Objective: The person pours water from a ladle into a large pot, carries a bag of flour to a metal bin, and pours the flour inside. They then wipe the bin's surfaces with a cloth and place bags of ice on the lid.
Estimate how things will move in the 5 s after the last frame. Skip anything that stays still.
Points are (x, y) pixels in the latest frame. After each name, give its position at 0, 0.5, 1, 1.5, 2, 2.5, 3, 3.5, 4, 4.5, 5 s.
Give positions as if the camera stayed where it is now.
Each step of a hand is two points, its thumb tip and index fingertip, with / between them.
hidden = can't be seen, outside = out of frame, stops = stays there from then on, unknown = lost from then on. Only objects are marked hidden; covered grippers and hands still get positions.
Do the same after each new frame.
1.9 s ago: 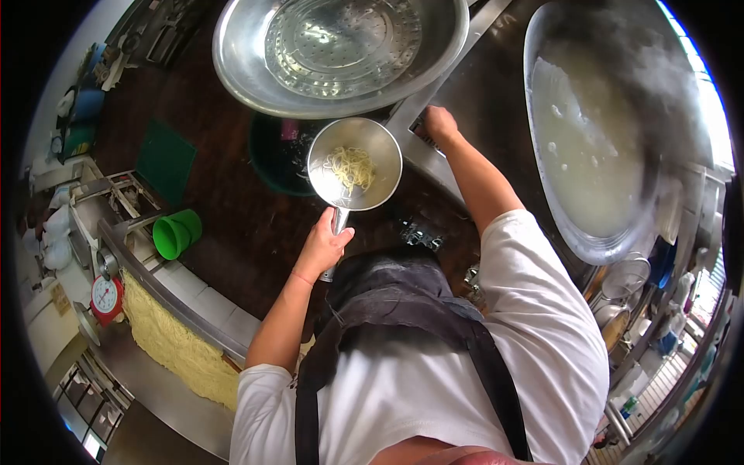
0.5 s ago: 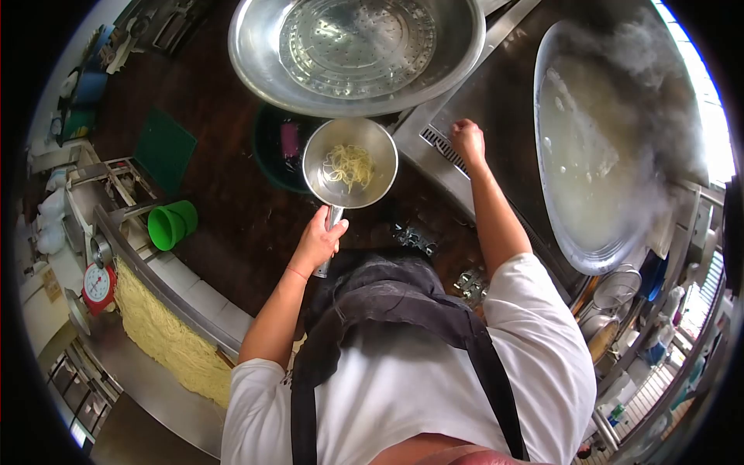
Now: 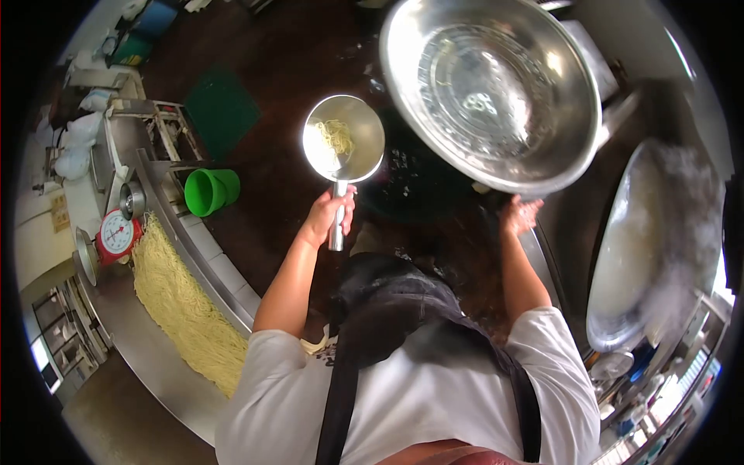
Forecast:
steel ladle with handle: (344, 141) (238, 73) outside (364, 117) (384, 153) (344, 96) outside (351, 58) (375, 97) (402, 147) (429, 204)
left hand: (350, 196)/(352, 193) (271, 89)/(265, 92) (351, 5)/(340, 1) (364, 159)/(362, 153) (384, 180)/(380, 173) (341, 144)/(342, 136) (347, 12)/(339, 8) (364, 104)/(355, 92) (396, 167)/(394, 154) (394, 172)/(394, 163) (407, 257)/(400, 248)

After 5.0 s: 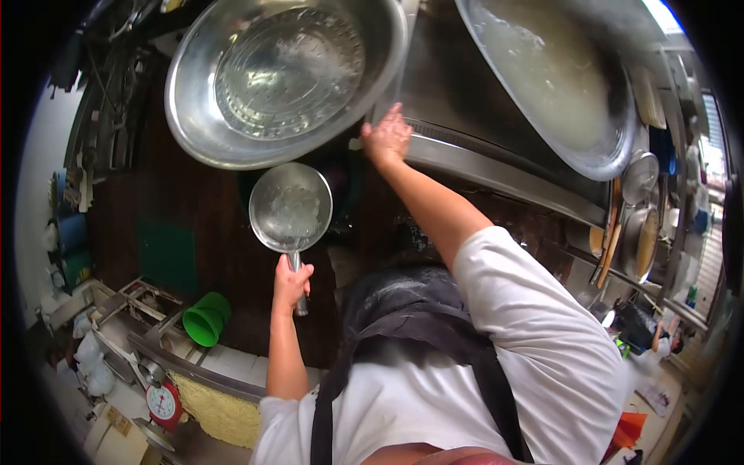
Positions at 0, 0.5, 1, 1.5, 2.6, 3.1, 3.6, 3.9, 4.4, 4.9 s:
steel ladle with handle: (291, 209) (393, 179) (455, 128) (471, 93) (301, 185) (304, 190) (309, 197) (354, 211) (591, 107) (638, 24)
left hand: (311, 266)/(301, 264) (396, 267)/(384, 250) (440, 198)/(431, 175) (450, 177)/(438, 157) (309, 203)/(306, 203) (321, 202)/(322, 193) (318, 243)/(311, 239) (373, 273)/(362, 265) (566, 158)/(558, 155) (619, 64)/(609, 52)
right hand: (367, 125)/(404, 104) (396, 126)/(398, 118) (442, 153)/(451, 143) (545, 190)/(546, 187) (383, 138)/(395, 133) (382, 138)/(394, 132) (382, 138)/(396, 134) (419, 155)/(423, 138) (559, 238)/(560, 232) (569, 253)/(570, 247)

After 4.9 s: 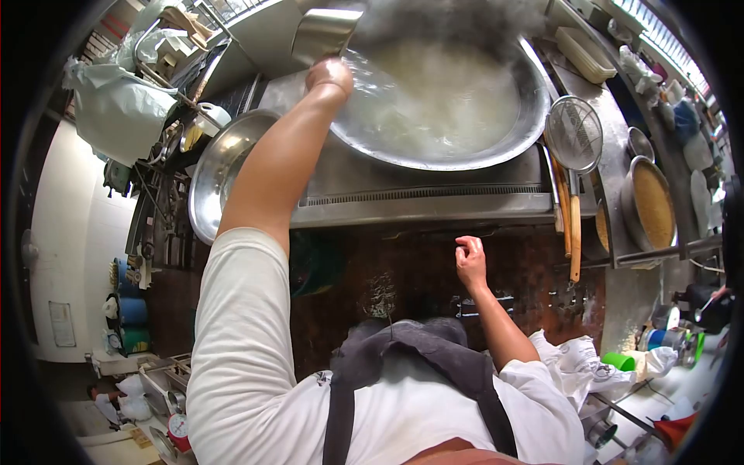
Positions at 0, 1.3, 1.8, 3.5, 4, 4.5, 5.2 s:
steel ladle with handle: (325, 35) (273, 268) (300, 269) hidden hidden (225, 282) (256, 268)
left hand: (338, 76)/(337, 74) (280, 277)/(281, 280) (295, 280)/(296, 278) unknown
right hand: (460, 248)/(459, 242) (303, 228)/(296, 203) (304, 228)/(298, 203) unknown

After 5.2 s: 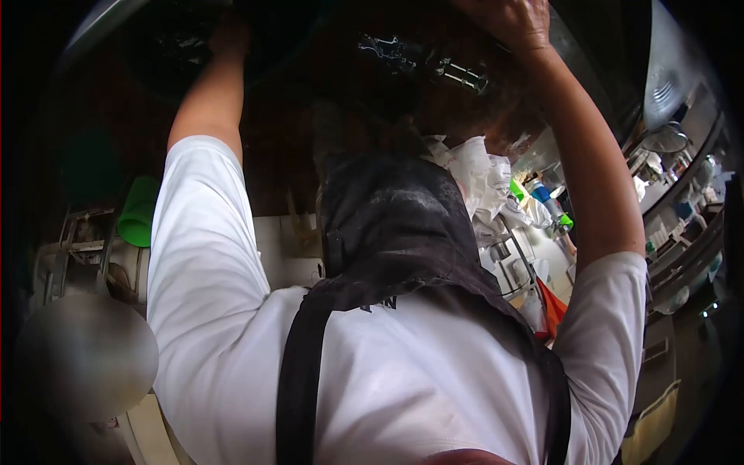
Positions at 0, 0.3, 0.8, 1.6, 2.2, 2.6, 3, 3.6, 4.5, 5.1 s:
steel ladle with handle: (190, 69) (212, 40) (245, 4) (706, 201) hidden hidden hidden hidden (198, 23) (255, 12)
pink plastic cup: hidden hidden (250, 4) outside hidden hidden hidden hidden hidden hidden
left hand: (241, 19)/(229, 16) (252, 1)/outside (242, 68)/(234, 53) (622, 238)/(629, 226) unknown
right hand: outside outside outside (680, 190)/(690, 164) unknown

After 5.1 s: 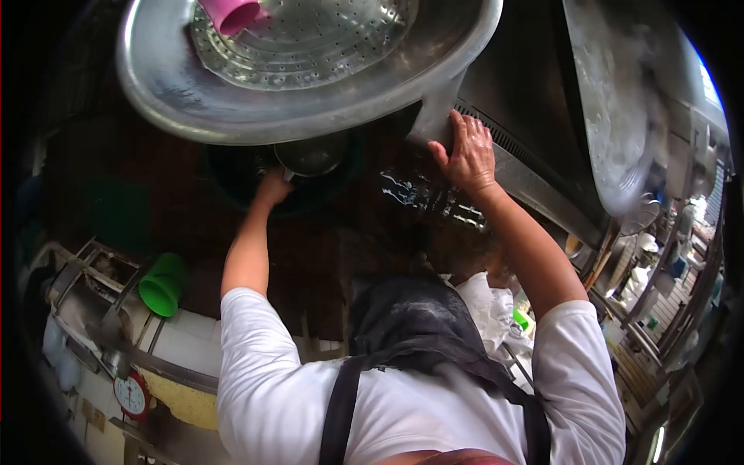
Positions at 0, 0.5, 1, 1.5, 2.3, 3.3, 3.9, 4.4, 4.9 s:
steel ladle with handle: (310, 155) (392, 244) (677, 202) hidden (542, 93) (521, 109) (521, 109) hidden hidden
left hand: (290, 184)/(288, 170) (382, 315)/(368, 302) (642, 263)/(641, 251) (717, 191)/(715, 175) (524, 147)/(510, 138) (347, 349)/(328, 340) (229, 391)/(216, 378) (157, 366)/(153, 358) (105, 352)/(105, 347)
right hand: (431, 142)/(454, 110) (454, 155)/(471, 121) (574, 258)/(585, 243) (575, 271)/(583, 259) (567, 267)/(571, 257) (449, 339)/(438, 330) (214, 405)/(202, 397) (93, 334)/(89, 327) (65, 353)/(65, 350)

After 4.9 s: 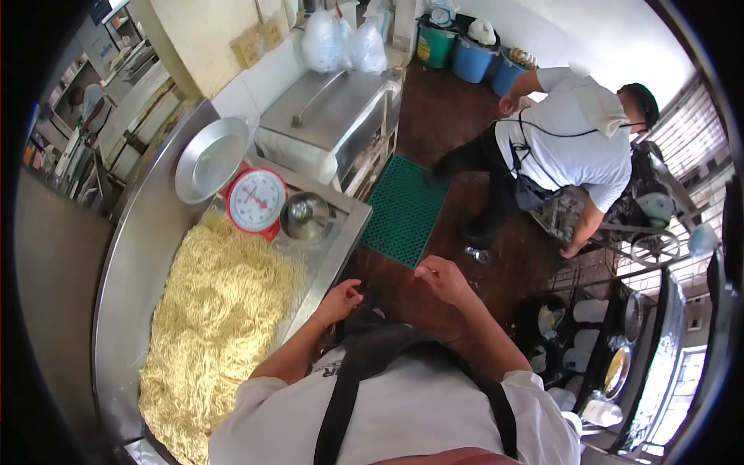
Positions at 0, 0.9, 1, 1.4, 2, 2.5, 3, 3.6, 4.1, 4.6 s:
filled plastic bag with blue print: (325, 43) (325, 43) (325, 43) (326, 43) (320, 51) outside outside outside stops
steel bin lid with bar handle: (325, 107) (325, 107) (325, 107) (325, 107) (325, 107) (325, 107) (325, 107) (325, 107) (327, 106) (321, 77)
left hand: (360, 295)/(359, 283) (395, 96)/(388, 91) (370, 64)/(365, 67) (329, 13)/(317, 9) (325, 21)/(313, 21) outside outside outside (346, 119)/(352, 121) (325, 76)/(326, 79)
right hand: (420, 273)/(420, 271) (469, 99)/(468, 100) (459, 82)/(458, 82) (436, 64)/(434, 65) (412, 45)/(410, 47) (417, 35)/(415, 37) (429, 37)/(427, 38) (424, 41)/(423, 43) (402, 52)/(399, 54) (388, 89)/(387, 87)

